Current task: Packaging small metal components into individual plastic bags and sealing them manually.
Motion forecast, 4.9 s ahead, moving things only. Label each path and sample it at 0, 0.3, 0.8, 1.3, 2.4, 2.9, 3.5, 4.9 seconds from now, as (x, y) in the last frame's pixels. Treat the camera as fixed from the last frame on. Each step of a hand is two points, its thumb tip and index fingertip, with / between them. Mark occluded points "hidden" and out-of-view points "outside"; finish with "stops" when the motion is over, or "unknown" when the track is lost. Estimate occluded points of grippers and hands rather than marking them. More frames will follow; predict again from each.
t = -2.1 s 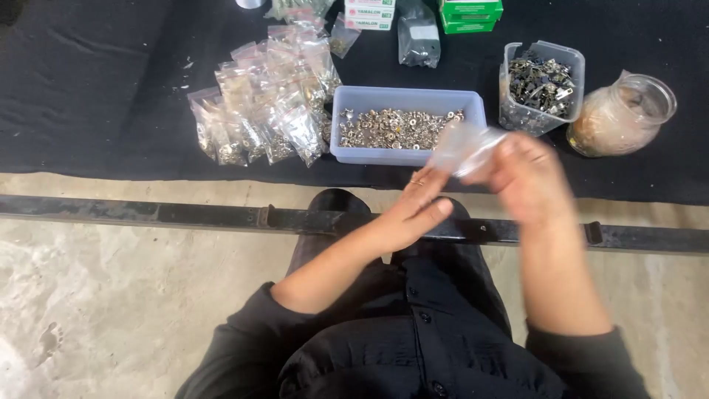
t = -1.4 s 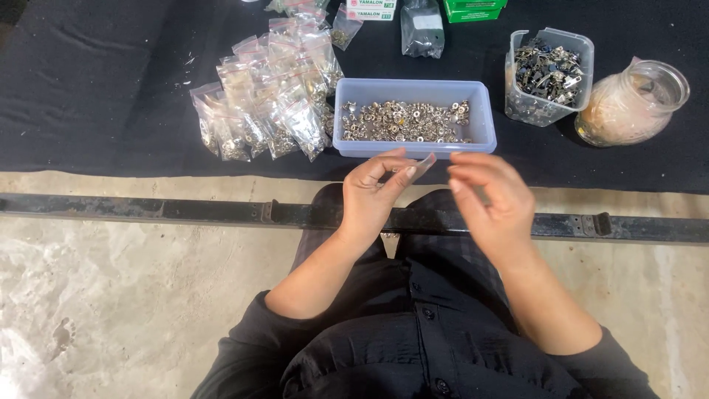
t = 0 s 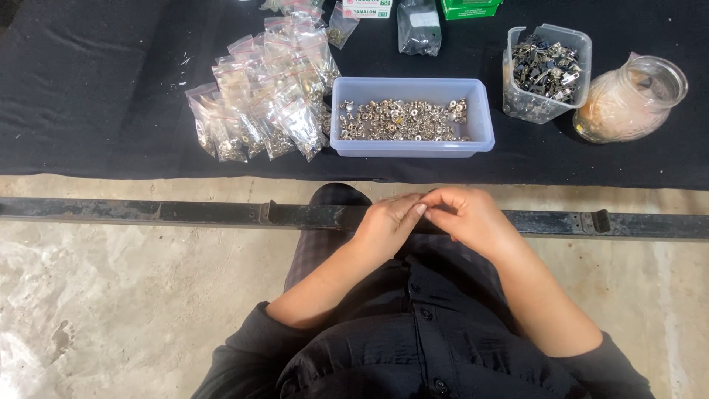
small clear zip bag: hidden hidden (398, 263) (406, 254) (350, 70) (384, 92) (390, 98) (390, 100)
pinch of small silver metal parts: hidden hidden hidden hidden hidden (429, 104) (419, 75) hidden
left hand: (428, 207)/(430, 199) (422, 218)/(432, 209) (414, 247)/(427, 238) (413, 277)/(433, 250) (369, 76)/(345, 40) (398, 104)/(383, 65) (403, 113)/(394, 75) (403, 112)/(392, 80)
right hand: (430, 214)/(420, 208) (429, 233)/(419, 232) (429, 249)/(411, 248) (408, 273)/(432, 282) (392, 140)/(381, 123) (426, 114)/(419, 110) (418, 80)/(412, 67) (402, 84)/(391, 75)

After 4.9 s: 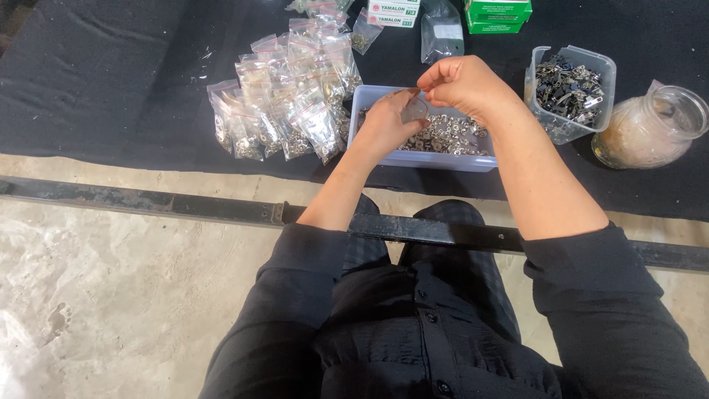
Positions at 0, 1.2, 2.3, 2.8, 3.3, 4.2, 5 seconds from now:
small clear zip bag: (414, 111) (404, 100) (416, 110) (416, 110) (409, 102) (409, 105) (414, 109)
pinch of small silver metal parts: hidden (448, 122) (428, 98) hidden hidden hidden hidden
pinch of small silver metal parts: hidden hidden hidden hidden hidden (449, 116) (428, 85)
left hand: (427, 124)/(418, 91) (417, 109)/(402, 78) (428, 126)/(422, 95) (427, 125)/(420, 95) (421, 112)/(412, 83) (424, 117)/(412, 85) (426, 122)/(420, 94)
right hand: (430, 96)/(419, 87) (443, 125)/(437, 118) (430, 99)/(421, 93) (431, 99)/(417, 93) (447, 100)/(432, 96) (445, 128)/(441, 115) (428, 97)/(419, 89)

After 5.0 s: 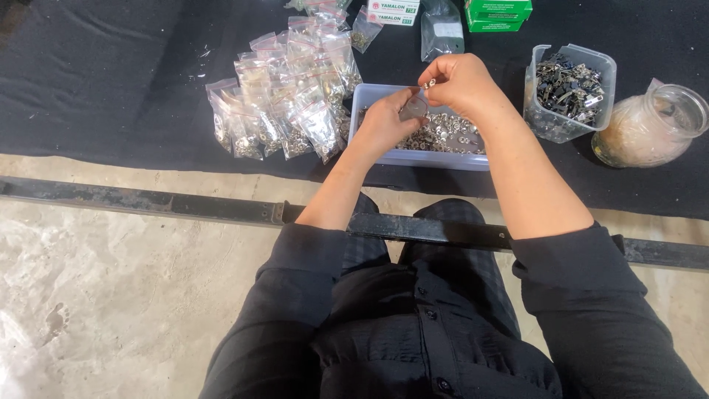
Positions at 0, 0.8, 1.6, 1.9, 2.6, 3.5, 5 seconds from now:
small clear zip bag: (414, 107) (430, 107) (435, 101) (432, 127) (311, 64) (338, 69) (354, 65)
left hand: (427, 121)/(420, 92) (418, 95)/(417, 74) (450, 130)/(458, 120) (427, 115)/(438, 110) (303, 47)/(316, 68) (329, 81)/(335, 67) (367, 169)/(345, 134)
right hand: (429, 96)/(420, 87) (445, 93)/(435, 96) (449, 84)/(448, 97) (445, 114)/(442, 118) (510, 183)/(511, 171) (503, 185)/(504, 176) (681, 101)/(685, 109)

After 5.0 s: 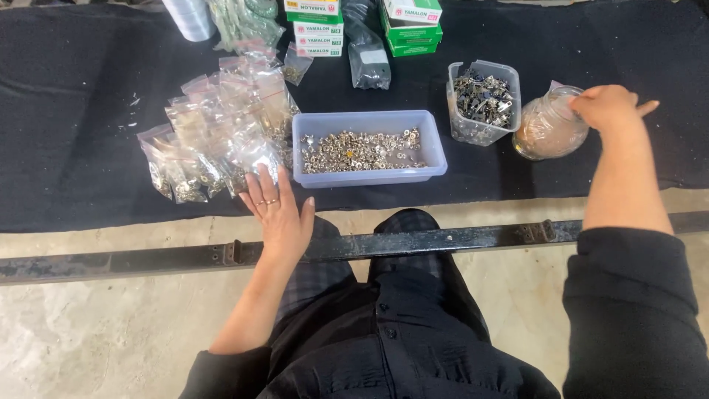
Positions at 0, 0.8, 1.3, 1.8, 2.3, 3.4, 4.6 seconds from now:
small clear zip bag: hidden (434, 155) (380, 185) (368, 181) (385, 193) (367, 265) (330, 235)
left hand: (309, 199)/(281, 168) (416, 213)/(390, 146) (406, 206)/(387, 159) (353, 173)/(370, 155) (373, 188)/(385, 181) (372, 277)/(384, 254) (329, 237)/(342, 217)
right hand: (569, 99)/(574, 105) (451, 160)/(447, 153) (405, 199)/(398, 180) (382, 193)/(382, 194) (407, 188)/(407, 169) (377, 287)/(379, 272) (358, 166)/(348, 173)

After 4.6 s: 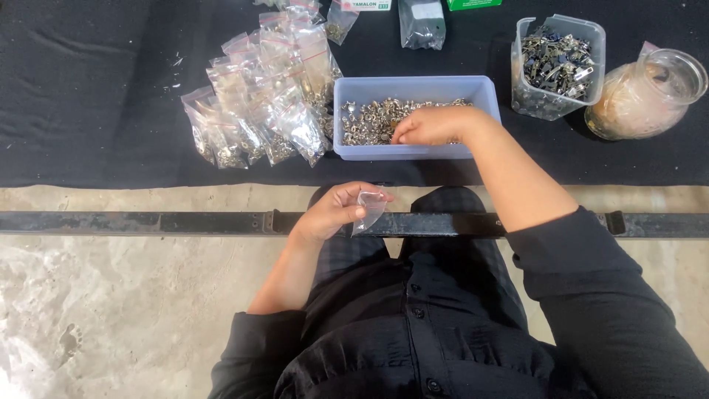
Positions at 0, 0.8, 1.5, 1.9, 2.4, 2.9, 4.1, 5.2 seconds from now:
small clear zip bag: (369, 211) (366, 210) (366, 206) (368, 207) (366, 207) (364, 164) (397, 78) (406, 99)
left hand: (368, 214)/(382, 193) (367, 210)/(380, 193) (365, 201)/(378, 188) (366, 199)/(380, 187) (365, 203)/(380, 188) (357, 163)/(378, 145) (410, 89)/(402, 62) (421, 116)/(406, 85)
right hand: (402, 138)/(390, 145) (445, 109)/(433, 109) (431, 119)/(422, 116) (383, 113)/(375, 108) (386, 129)/(372, 124) (440, 134)/(433, 135) (440, 139)/(430, 140) (428, 93)/(420, 78)

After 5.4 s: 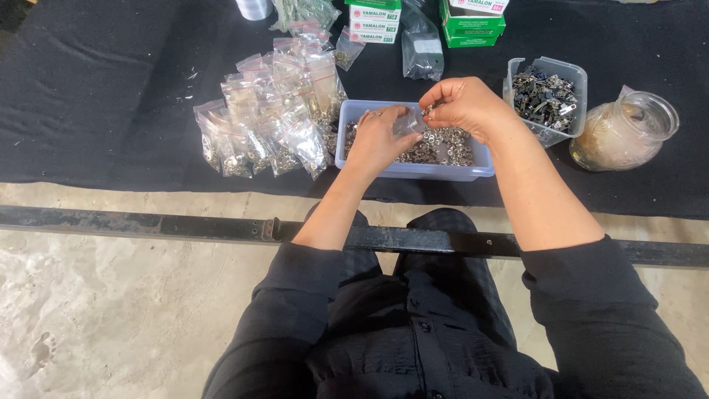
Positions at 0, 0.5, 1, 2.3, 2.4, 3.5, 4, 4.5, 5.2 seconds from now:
small clear zip bag: (408, 123) (409, 123) (392, 105) (386, 105) (392, 110) (403, 123) (401, 117) (391, 109) (407, 118)
left hand: (420, 138)/(409, 111) (422, 141)/(408, 112) (404, 116)/(395, 98) (402, 114)/(381, 94) (409, 120)/(390, 98) (416, 135)/(400, 112) (412, 126)/(395, 107) (404, 118)/(388, 102) (416, 134)/(401, 110)
right hand: (429, 118)/(421, 103) (432, 118)/(420, 104) (433, 105)/(420, 101) (433, 134)/(431, 123) (435, 126)/(433, 114) (418, 110)/(407, 102) (431, 117)/(421, 114) (425, 161)/(418, 155) (423, 107)/(424, 102)

